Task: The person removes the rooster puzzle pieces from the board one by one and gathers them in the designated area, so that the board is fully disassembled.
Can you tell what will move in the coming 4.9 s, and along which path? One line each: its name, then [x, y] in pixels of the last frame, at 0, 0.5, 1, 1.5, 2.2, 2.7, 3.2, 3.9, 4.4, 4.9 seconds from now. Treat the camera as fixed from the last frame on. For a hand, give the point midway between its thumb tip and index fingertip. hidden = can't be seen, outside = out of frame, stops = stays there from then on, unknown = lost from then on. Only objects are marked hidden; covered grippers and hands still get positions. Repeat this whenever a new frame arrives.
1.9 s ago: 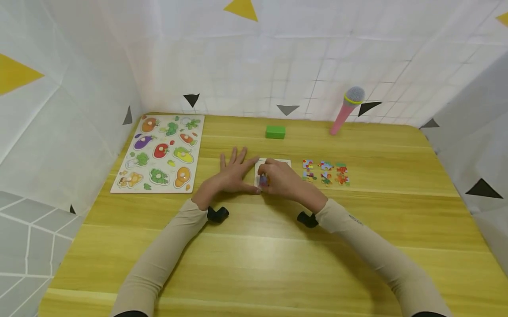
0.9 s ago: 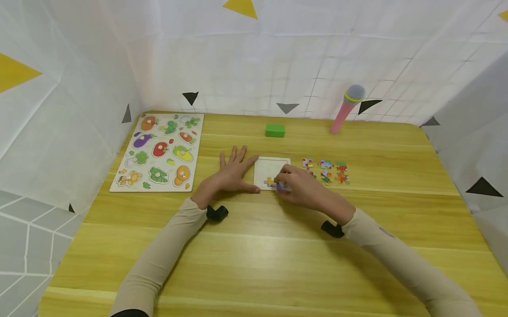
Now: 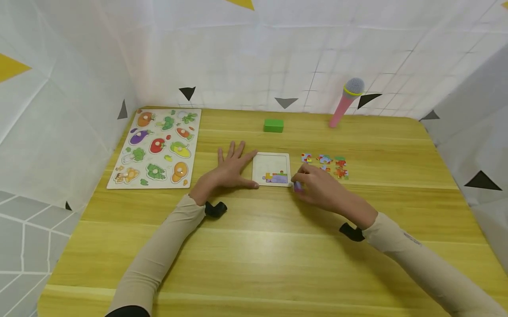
right hand: [299, 189] [310, 190] [310, 189] [308, 188] [291, 185] [281, 182] [272, 180] stops

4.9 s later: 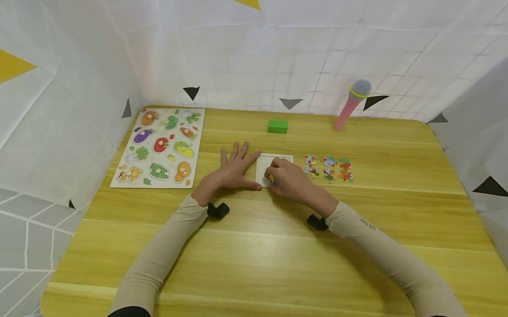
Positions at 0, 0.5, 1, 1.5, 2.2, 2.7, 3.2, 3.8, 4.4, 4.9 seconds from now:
yellow and purple jigsaw piece: [272, 179] [275, 177] [291, 176] [303, 178] [319, 185] [329, 187] [332, 190] [332, 192] hidden hidden
right hand: [274, 182] [274, 179] [289, 178] [304, 180] [316, 188] [328, 190] [331, 192] [330, 194] [320, 189] [306, 185]

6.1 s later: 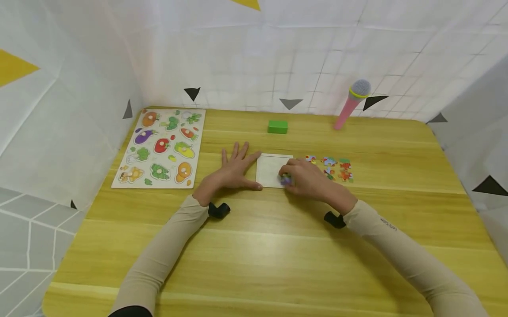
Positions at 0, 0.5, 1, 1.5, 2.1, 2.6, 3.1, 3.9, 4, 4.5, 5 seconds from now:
purple and green jigsaw piece: [285, 179] [286, 179] [286, 180] [288, 181] [298, 186] [309, 187] [321, 190] [343, 191] [345, 192] [352, 192] hidden
right hand: [288, 182] [288, 182] [288, 182] [289, 183] [299, 190] [310, 193] [322, 194] [345, 195] [347, 195] [354, 195] unknown

